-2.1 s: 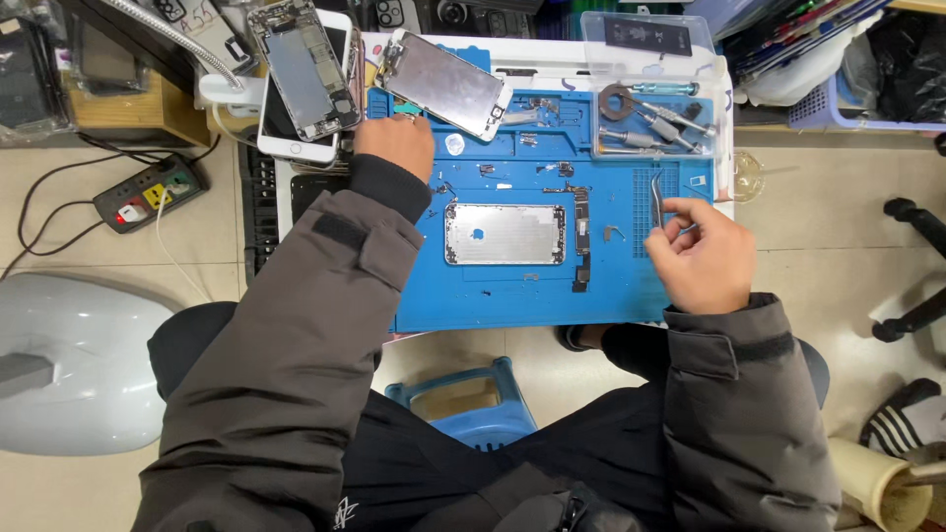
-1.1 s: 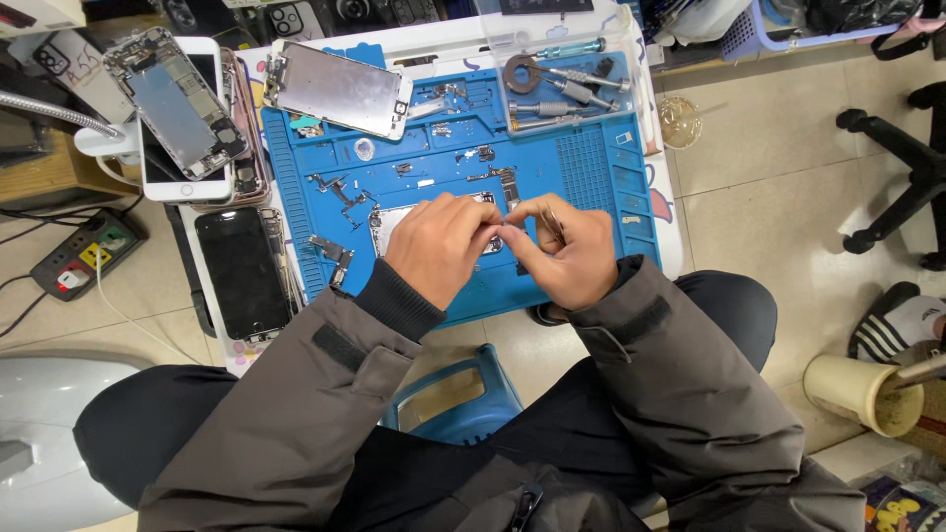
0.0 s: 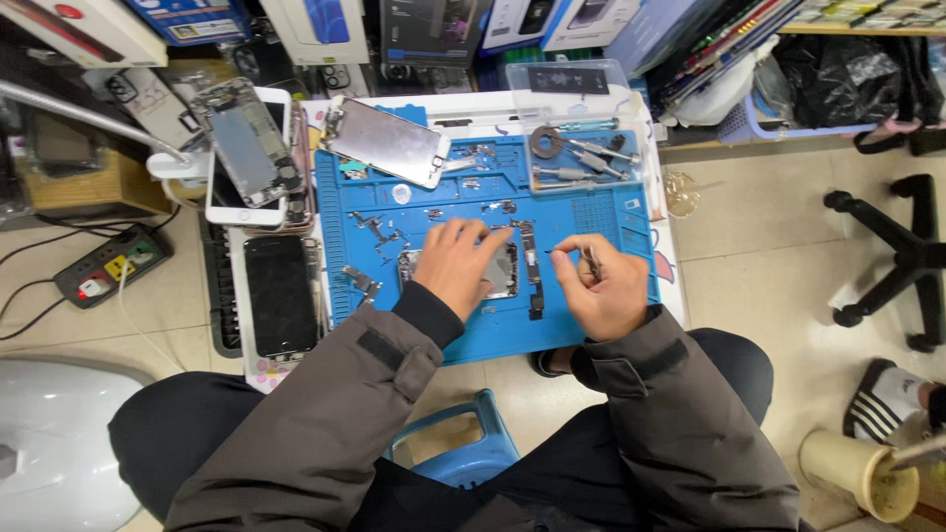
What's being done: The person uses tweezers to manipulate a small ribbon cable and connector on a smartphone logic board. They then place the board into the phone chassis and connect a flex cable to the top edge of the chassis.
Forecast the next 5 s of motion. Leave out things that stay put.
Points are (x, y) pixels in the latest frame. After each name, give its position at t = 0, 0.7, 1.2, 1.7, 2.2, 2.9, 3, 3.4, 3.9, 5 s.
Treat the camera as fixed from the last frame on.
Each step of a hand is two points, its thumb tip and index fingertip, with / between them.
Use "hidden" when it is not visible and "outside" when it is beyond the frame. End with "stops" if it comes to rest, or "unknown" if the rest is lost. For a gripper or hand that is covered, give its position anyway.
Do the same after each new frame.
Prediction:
silver phone chassis: (461, 273) (494, 270) (512, 334) (510, 341) (499, 346) (493, 342) stops
curved metal tweezers: (591, 263) (570, 268) (562, 280) (555, 283) (540, 308) (587, 253) (579, 265) (548, 272) (533, 278) (528, 276)
left hand: (487, 286)/(503, 237) (481, 231)/(485, 189) (490, 292)/(492, 257) (490, 290)/(499, 268) (486, 282)/(495, 276) stops
right hand: (560, 254)/(559, 256) (529, 255)/(527, 256) (524, 274)/(524, 274) (520, 267)/(516, 269) (509, 287)/(508, 285) (577, 261)/(555, 245) (589, 257)/(555, 259) (541, 268)/(533, 254) (536, 273)/(525, 275) (534, 275)/(523, 282)

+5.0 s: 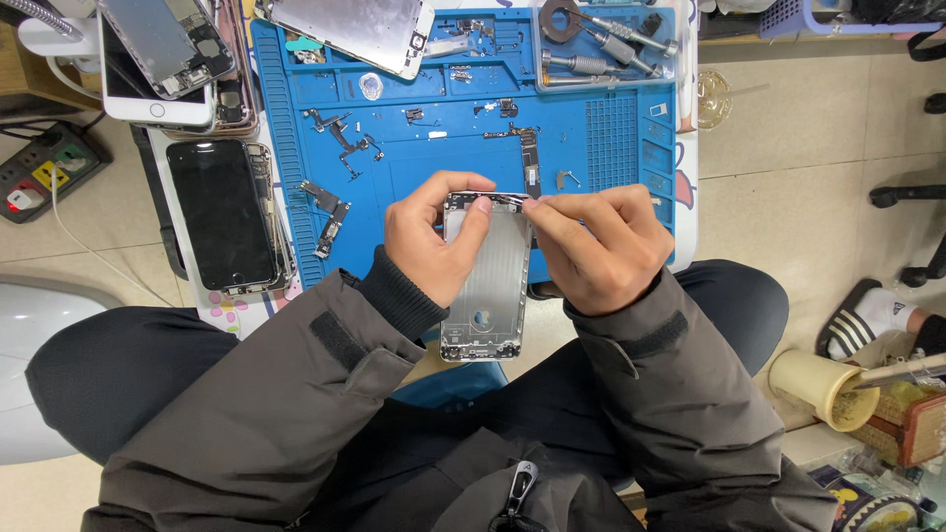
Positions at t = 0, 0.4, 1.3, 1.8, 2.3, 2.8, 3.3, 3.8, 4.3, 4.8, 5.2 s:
silver phone chassis: (486, 276) (481, 274) (478, 279) (485, 284) (484, 286) (474, 284) (477, 280) (449, 226) (319, 151) (300, 150) (286, 149)
curved metal tweezers: (532, 201) (545, 209) (527, 208) (538, 210) (529, 208) (565, 179) (556, 167) (600, 176) (605, 222) (623, 206) (611, 240)
left hand: (479, 201)/(491, 192) (473, 197)/(488, 190) (478, 203)/(491, 202) (476, 213)/(492, 195) (476, 205)/(493, 194) (467, 197)/(479, 189) (468, 198)/(480, 187) (422, 141)/(422, 120) (251, 48)/(257, 99) (212, 38)/(219, 100) (186, 38)/(209, 83)
right hand: (541, 200)/(526, 209) (538, 205)/(542, 188) (535, 202)/(528, 212) (529, 202)/(525, 199) (529, 203)/(526, 215) (570, 178)/(562, 161) (562, 171)/(558, 150) (586, 172)/(586, 160) (601, 228)/(601, 218) (621, 212)/(623, 199) (433, 229)/(433, 223)

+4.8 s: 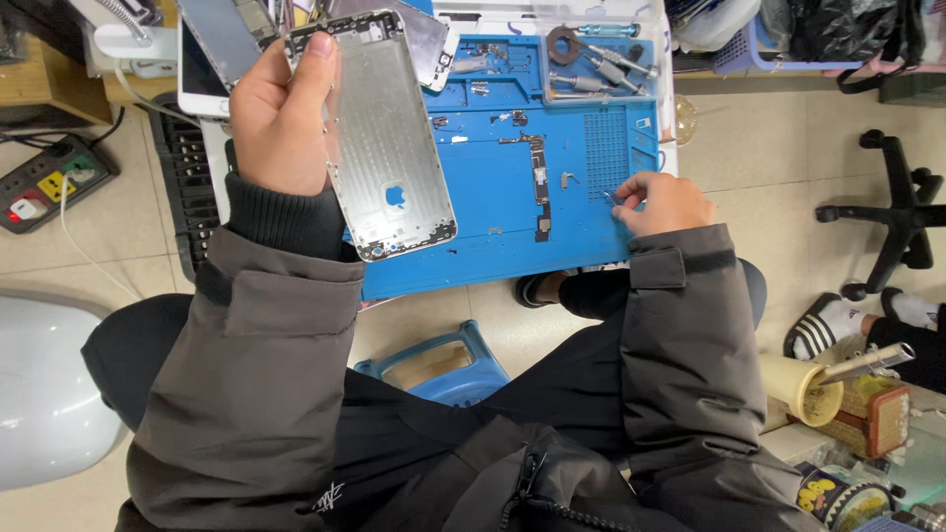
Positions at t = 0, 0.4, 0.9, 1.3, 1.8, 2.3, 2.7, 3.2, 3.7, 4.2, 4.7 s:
silver phone chassis: (375, 136) (360, 136) (362, 122) (371, 129) (434, 180) (507, 252) (527, 246) (529, 249) (507, 239) (502, 233) (499, 241)
curved metal tweezers: (621, 204) (628, 222) stops
black charging port flex cable: hidden hidden hidden hidden (524, 137) (527, 200) (527, 182) (524, 181) (510, 175) stops
left hand: (319, 40)/(315, 91) (295, 41)/(304, 78) (294, 24)/(290, 74) (308, 27)/(319, 5) (409, 89)/(414, 95) (502, 187)/(498, 166) (499, 189)/(508, 178) (498, 184)/(519, 160) (493, 165)/(510, 139) (484, 172)/(503, 137) (501, 179)/(513, 158)
right hand: (618, 209)/(620, 199) (468, 216)/(466, 212) (355, 217)/(356, 173) (351, 225)/(357, 171) (534, 155)/(541, 151) (533, 198)/(552, 191) (534, 175)/(550, 176) (534, 179)/(542, 172) (524, 192)/(528, 172) (534, 185)/(527, 181) (535, 177)/(527, 183)

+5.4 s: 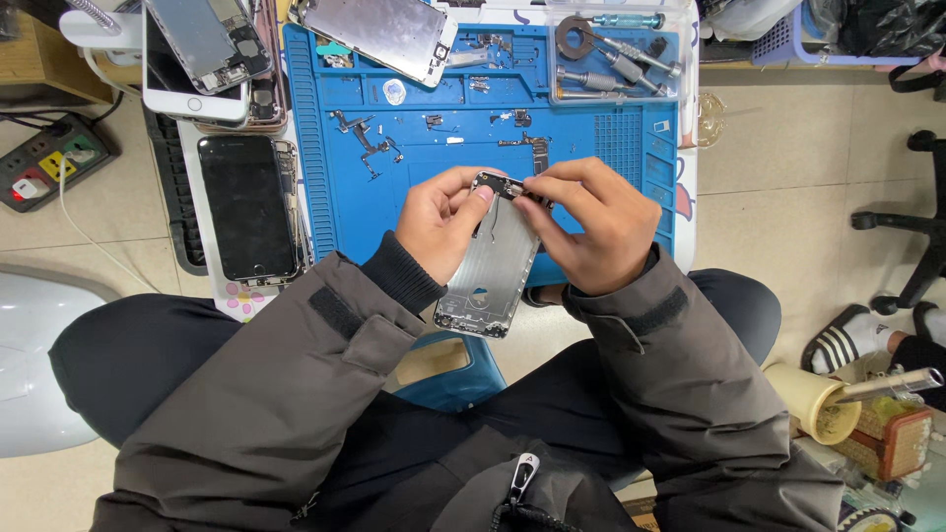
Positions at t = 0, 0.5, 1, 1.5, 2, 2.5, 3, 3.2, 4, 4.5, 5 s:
black charging port flex cable: (500, 191) (496, 191) (502, 188) (496, 198) (491, 190) (479, 190) stops
left hand: (482, 190)/(501, 176) (493, 193)/(504, 175) (489, 187)/(502, 174) (503, 194)/(508, 182) (491, 185)/(495, 178) (486, 184)/(499, 168) (487, 185)/(498, 170) (486, 184)/(496, 171) (490, 198)/(495, 177) stops
right hand: (525, 188)/(521, 185) (522, 189)/(526, 186) (526, 196)/(526, 176) (518, 201)/(513, 181) (523, 204)/(543, 188) (523, 199)/(518, 193) (519, 202)/(512, 193) (516, 201)/(512, 190) (516, 204)/(513, 189) (516, 198)/(521, 188) (520, 196)/(510, 169)

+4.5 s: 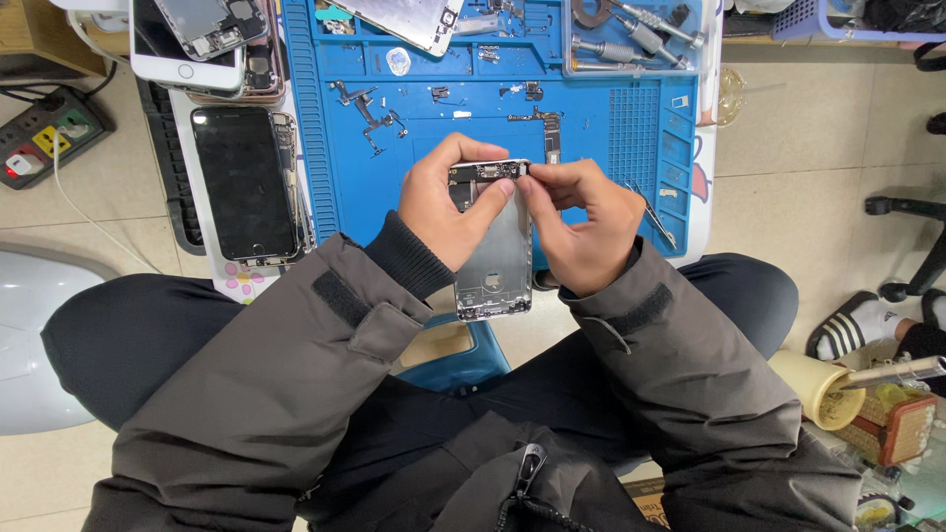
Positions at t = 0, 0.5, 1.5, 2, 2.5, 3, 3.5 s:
left hand: (502, 180)/(501, 155) (500, 176)/(499, 154) (504, 180)/(497, 160) (508, 181)/(499, 161) (500, 172)/(501, 165) (498, 160)/(503, 167) (493, 161)/(501, 162)
right hand: (528, 175)/(533, 165) (532, 174)/(522, 144) (534, 180)/(518, 146) (538, 184)/(517, 151) (534, 185)/(511, 159) (525, 185)/(506, 158) (522, 184)/(529, 180)

